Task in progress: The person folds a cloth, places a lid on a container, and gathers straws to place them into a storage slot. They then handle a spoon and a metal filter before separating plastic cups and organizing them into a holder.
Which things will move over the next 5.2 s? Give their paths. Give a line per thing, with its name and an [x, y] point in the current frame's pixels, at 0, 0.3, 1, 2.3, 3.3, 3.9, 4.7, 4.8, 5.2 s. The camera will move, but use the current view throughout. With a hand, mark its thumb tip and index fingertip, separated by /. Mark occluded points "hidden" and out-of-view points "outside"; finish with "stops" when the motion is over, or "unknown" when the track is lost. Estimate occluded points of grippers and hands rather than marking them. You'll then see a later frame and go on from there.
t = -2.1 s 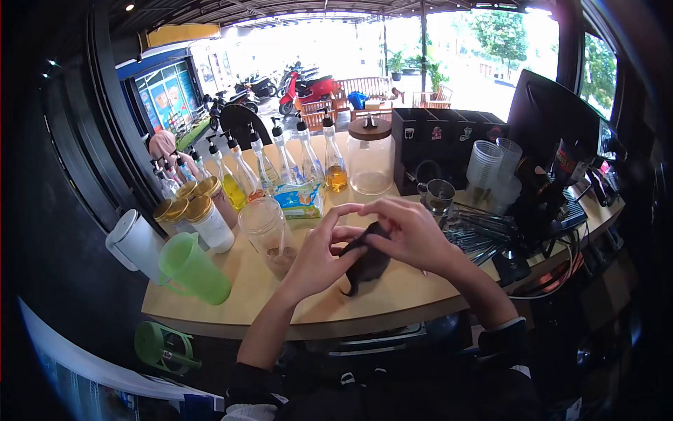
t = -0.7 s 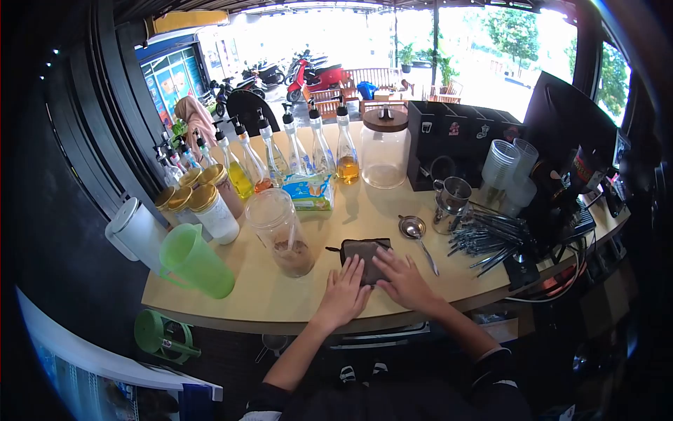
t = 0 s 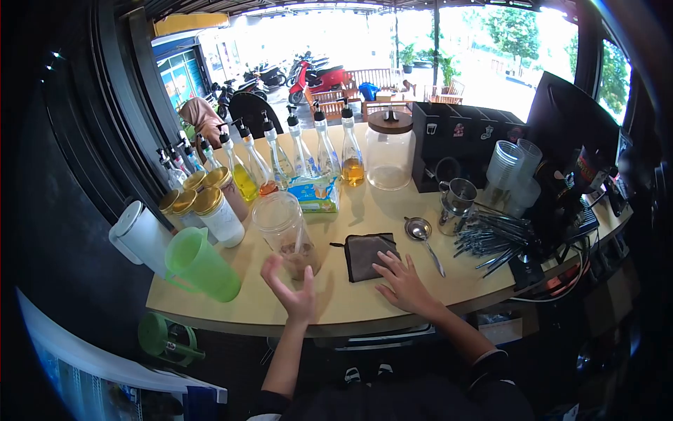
clear plastic container with brown powder: [287, 235] [296, 230] [317, 211] [314, 212] [277, 228] stops
round translucent plastic lid: hidden hidden [292, 237] [300, 179] [263, 201] stops
left hand: [308, 267]/[272, 253] [322, 255]/[278, 234] [300, 244]/[270, 218] [328, 224]/[298, 197] [285, 267]/[261, 249] [404, 275]/[404, 252] [513, 255]/[515, 213] [509, 250]/[510, 215] [509, 242]/[511, 225]
right hand: [378, 285]/[377, 263] [373, 286]/[371, 267] [372, 286]/[370, 268] [309, 203]/[289, 162] [337, 269]/[346, 243] [433, 293]/[431, 279] [549, 267]/[550, 261] [547, 268]/[548, 262] [540, 270]/[541, 265]

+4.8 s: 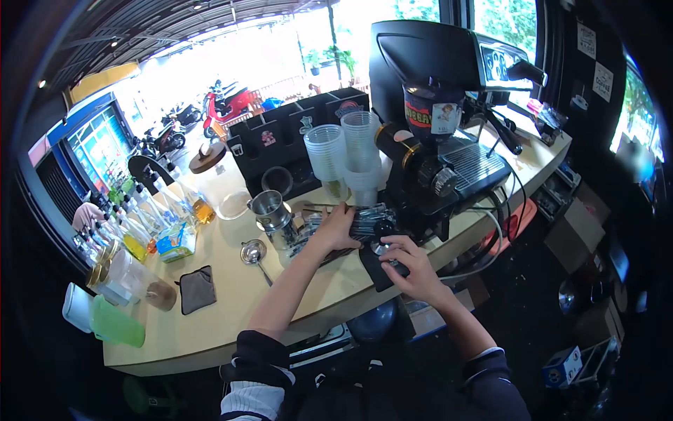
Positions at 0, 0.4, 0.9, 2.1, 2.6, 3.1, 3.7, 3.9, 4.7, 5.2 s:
bundle of wrapped black straws: [336, 224] [336, 224] [337, 223] [295, 187] [214, 227] [186, 259] [174, 272] [180, 275] [177, 269] [195, 264]
left hand: [359, 246]/[352, 205] [354, 237]/[353, 216] [354, 229]/[353, 210] [317, 176]/[313, 181] [231, 213]/[223, 220] [200, 254]/[194, 258] [198, 257]/[199, 255] [198, 261]/[198, 262] [194, 265]/[195, 253] [202, 281]/[194, 251]
right hand: [387, 264]/[386, 257] [377, 269]/[377, 262] [392, 282]/[392, 276] [344, 273]/[342, 257] [327, 266]/[325, 254] [164, 254]/[156, 224] [140, 261]/[125, 229] [159, 267]/[151, 244] [182, 273]/[158, 242] [213, 259]/[205, 246]

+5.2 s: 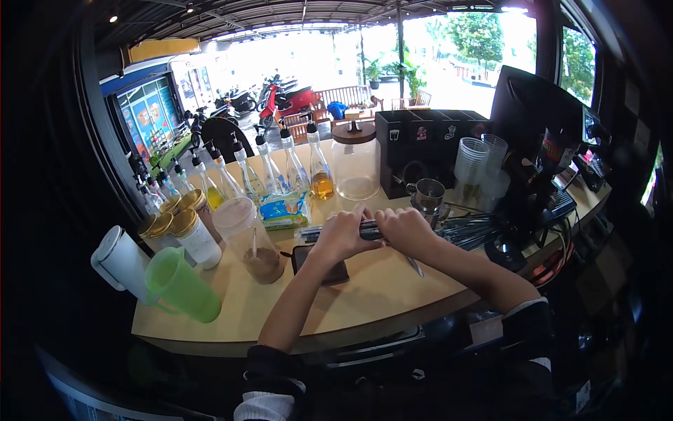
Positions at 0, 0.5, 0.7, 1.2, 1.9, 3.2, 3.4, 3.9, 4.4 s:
bundle of wrapped black straws: [366, 229] [358, 217] [355, 225] [349, 217] [366, 228] [357, 234] [355, 237] [344, 232] [416, 185]
left hand: [380, 247]/[365, 216] [364, 225]/[361, 210] [374, 228]/[376, 226] [359, 219]/[364, 217] [364, 232]/[371, 231] [377, 248]/[368, 249] [376, 245]/[369, 244] [367, 235]/[358, 240] [428, 218]/[418, 195]
right hand: [386, 228]/[382, 214] [366, 248]/[371, 253] [360, 259]/[358, 262] [363, 247]/[361, 233] [367, 219]/[360, 219] [345, 198]/[331, 173] [337, 214]/[328, 200] [351, 211]/[357, 163] [406, 172]/[405, 172]

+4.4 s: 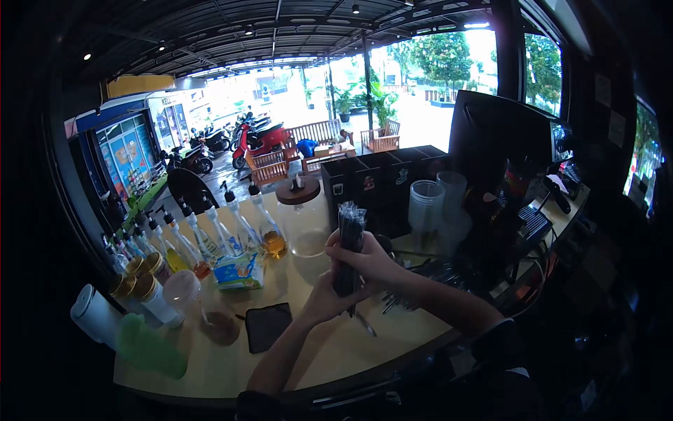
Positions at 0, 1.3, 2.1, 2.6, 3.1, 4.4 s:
bundle of wrapped black straws: [347, 256] [414, 141] stops
bundle of wrapped black straws: [431, 279] [431, 279] [431, 279] [426, 279] [426, 279] [410, 251]
left hand: [364, 289]/[354, 262] [388, 178]/[381, 162] [419, 192]/[418, 175] [396, 270]/[396, 258] [391, 279]/[389, 267] [389, 259]/[390, 248]
right hand: [328, 249]/[329, 248] [404, 143]/[411, 141] [422, 162]/[425, 158] [433, 291]/[420, 279] [428, 288]/[421, 282] [429, 251]/[419, 241]

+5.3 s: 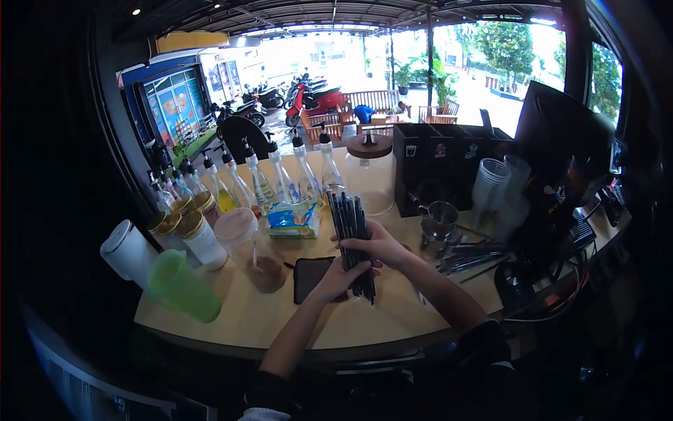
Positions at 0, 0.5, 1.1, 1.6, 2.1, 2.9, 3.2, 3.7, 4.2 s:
bundle of wrapped black straws: [353, 245] [349, 258] [350, 257] [350, 255] [361, 247] [364, 253] [364, 257] [366, 271] [374, 245]
left hand: [367, 259]/[370, 253] [355, 267]/[365, 260] [355, 268]/[369, 265] [358, 272]/[368, 273] [379, 278]/[372, 258] [384, 241]/[374, 243] [381, 242]/[374, 244] [381, 250]/[374, 240] [391, 251]/[384, 245]
right hand: [344, 239]/[337, 229] [350, 246]/[345, 249] [348, 248]/[347, 240] [349, 244]/[346, 238] [341, 252]/[348, 240] [361, 276]/[364, 248] [376, 225]/[380, 186] [347, 264]/[345, 238] [359, 252]/[368, 201]

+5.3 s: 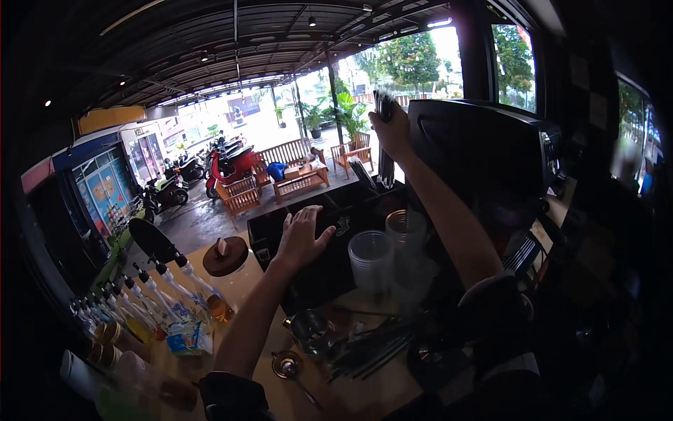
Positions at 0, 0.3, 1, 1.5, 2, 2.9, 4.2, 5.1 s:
bundle of wrapped black straws: [386, 138] [379, 148] [371, 169] [376, 172] [363, 167] [367, 165] [366, 175] [366, 175]
left hand: [334, 225]/[320, 205] [341, 238]/[316, 212] [345, 247]/[318, 211] [345, 249]/[318, 211] unknown
right hand: [368, 112]/[376, 108] [366, 126]/[370, 115] [361, 170]/[365, 167] [364, 160]/[370, 152] [349, 177]/[371, 138] [352, 165]/[355, 154] [339, 163]/[347, 147] [379, 320]/[376, 314]

